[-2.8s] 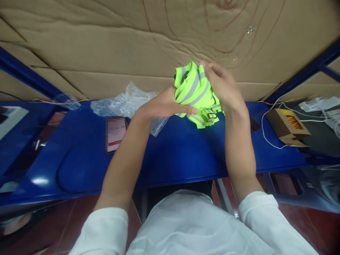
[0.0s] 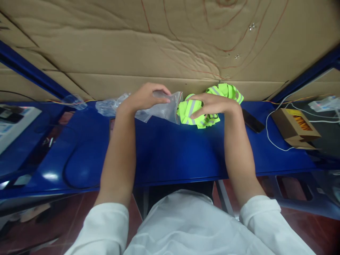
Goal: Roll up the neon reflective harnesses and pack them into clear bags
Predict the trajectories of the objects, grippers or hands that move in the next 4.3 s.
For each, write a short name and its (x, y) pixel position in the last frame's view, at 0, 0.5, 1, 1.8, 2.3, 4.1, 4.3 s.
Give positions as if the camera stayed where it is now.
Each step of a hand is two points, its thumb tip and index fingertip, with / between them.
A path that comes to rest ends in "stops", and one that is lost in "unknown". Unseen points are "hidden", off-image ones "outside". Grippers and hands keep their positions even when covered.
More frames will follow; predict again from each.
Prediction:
neon reflective harness: (190, 111) (190, 94) (191, 93) (193, 94) (194, 91) (189, 101) (187, 97)
clear zip bag: (162, 108) (171, 100) (179, 100) (185, 98) (185, 96) (176, 115) (176, 109)
left hand: (174, 102)/(171, 97) (184, 118)/(180, 73) (194, 113)/(188, 77) (194, 116)/(192, 73) (197, 112)/(196, 71) (190, 78)/(199, 86) unknown
right hand: (189, 119)/(186, 106) (189, 99)/(190, 83) (188, 98)/(193, 80) (185, 93)/(196, 91) (182, 88)/(194, 83) (182, 104)/(180, 93) (182, 97)/(186, 83)

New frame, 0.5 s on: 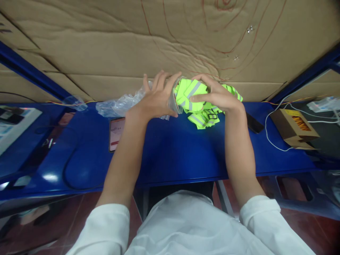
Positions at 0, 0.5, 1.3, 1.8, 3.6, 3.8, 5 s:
neon reflective harness: (190, 95) (190, 94) (193, 95) (193, 92) (189, 102) (186, 98) (161, 126)
clear zip bag: (171, 101) (179, 101) (185, 99) (185, 97) (176, 116) (176, 110) (169, 117)
left hand: (183, 119)/(180, 74) (194, 114)/(187, 78) (194, 117)/(192, 75) (197, 112)/(195, 72) (190, 80)/(198, 87) unknown
right hand: (189, 100)/(189, 85) (187, 99)/(192, 81) (185, 94)/(195, 92) (182, 89)/(194, 85) (182, 105)/(180, 94) (182, 98)/(185, 84) (173, 121)/(174, 114)

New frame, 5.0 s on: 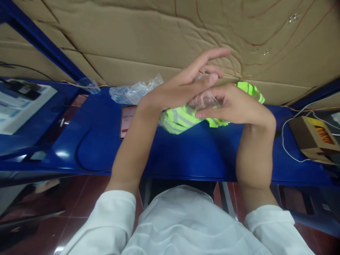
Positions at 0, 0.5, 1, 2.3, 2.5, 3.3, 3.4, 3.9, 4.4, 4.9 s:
neon reflective harness: (180, 118) (195, 110) (180, 100) (197, 98) (195, 98) (192, 105) (192, 106) (200, 121) stops
clear zip bag: (189, 110) (195, 98) (186, 82) (203, 79) (202, 78) (196, 91) (196, 92) (200, 115) stops
left hand: (218, 77)/(230, 53) (210, 79)/(221, 46) (189, 32)/outside (209, 27)/(221, 13) (209, 33)/(220, 12) (210, 56)/(227, 41) (214, 56)/(227, 46) (200, 97)/(198, 99) (202, 103)/(202, 105) (197, 98)/(199, 102)
right hand: (194, 115)/(194, 108) (209, 84)/(207, 66) (222, 87)/(222, 83) (228, 76)/(239, 77) (229, 78)/(236, 79) (215, 87)/(220, 86) (212, 91)/(217, 88) (210, 104)/(210, 104) (209, 107)/(208, 106) (212, 106)/(209, 106)

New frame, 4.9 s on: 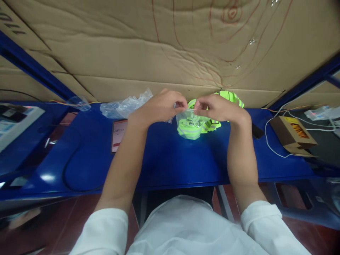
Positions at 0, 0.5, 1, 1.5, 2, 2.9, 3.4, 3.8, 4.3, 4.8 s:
left hand: (184, 109)/(186, 112) (185, 109)/(187, 110) (185, 107)/(186, 111) (182, 109)/(182, 112) (179, 110)/(180, 111) (181, 111)/(184, 112) (187, 109)/(185, 111) (187, 108)/(187, 110) (177, 107)/(180, 107) (182, 107)/(185, 109)
right hand: (197, 114)/(196, 114) (191, 114)/(192, 114) (194, 113)/(193, 113) (193, 113)/(192, 113) (191, 114)/(191, 112) (196, 112)/(193, 113) (191, 113)/(190, 112) (191, 110)/(191, 111) (192, 110)/(190, 110) (194, 111)/(190, 111)

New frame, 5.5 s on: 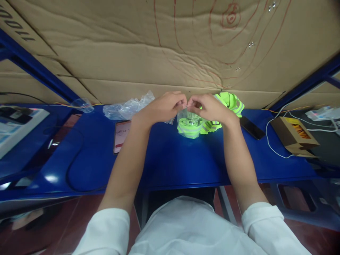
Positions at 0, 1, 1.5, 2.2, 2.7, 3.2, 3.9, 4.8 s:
neon reflective harness: (189, 127) (158, 105) (203, 123) (253, 116) (242, 133) (242, 138) stops
clear zip bag: (189, 123) (160, 103) (202, 116) (255, 110) (242, 129) (240, 134) stops
neon reflective harness: (210, 126) (210, 126) (210, 126) (210, 126) (210, 126) (205, 122) (176, 135) (175, 124)
left hand: (183, 106)/(184, 109) (158, 85)/(157, 87) (190, 92)/(193, 81) (173, 165)/(175, 158) (184, 154)/(184, 149) (184, 144)/(185, 140) (179, 146)/(175, 129) (174, 134)/(167, 130)
right hand: (189, 110)/(188, 111) (201, 111)/(200, 104) (207, 105)/(209, 108) (265, 98)/(268, 97) (251, 117)/(253, 114) (198, 131)/(198, 121) (181, 155)/(185, 127) (192, 139)/(188, 126)

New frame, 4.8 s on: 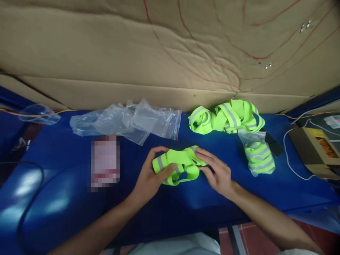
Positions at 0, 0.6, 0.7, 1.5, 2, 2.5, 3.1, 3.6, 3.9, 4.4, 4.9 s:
neon reflective harness: (179, 165) (189, 176) (183, 181) (182, 170) (184, 176) (191, 171) (190, 168) (189, 166) (190, 164) (192, 168) (189, 162)
left hand: (176, 162)/(165, 152) (167, 176)/(175, 156) (163, 156)/(171, 150) (177, 170)/(177, 152) (177, 170)/(177, 155) (177, 166)/(170, 147) (175, 162)/(173, 154) (175, 165)/(170, 158) (175, 166)/(172, 161) (178, 177)/(183, 169) (173, 180)/(178, 184)
right hand: (200, 166)/(197, 153) (229, 133)/(229, 146) (229, 135)/(226, 139) (192, 181)/(194, 165) (186, 192)/(187, 166) (188, 179)/(194, 153) (190, 176)/(191, 169) (198, 173)/(199, 160) (197, 181)/(191, 170) (204, 175)/(193, 177) (186, 209)/(183, 203)

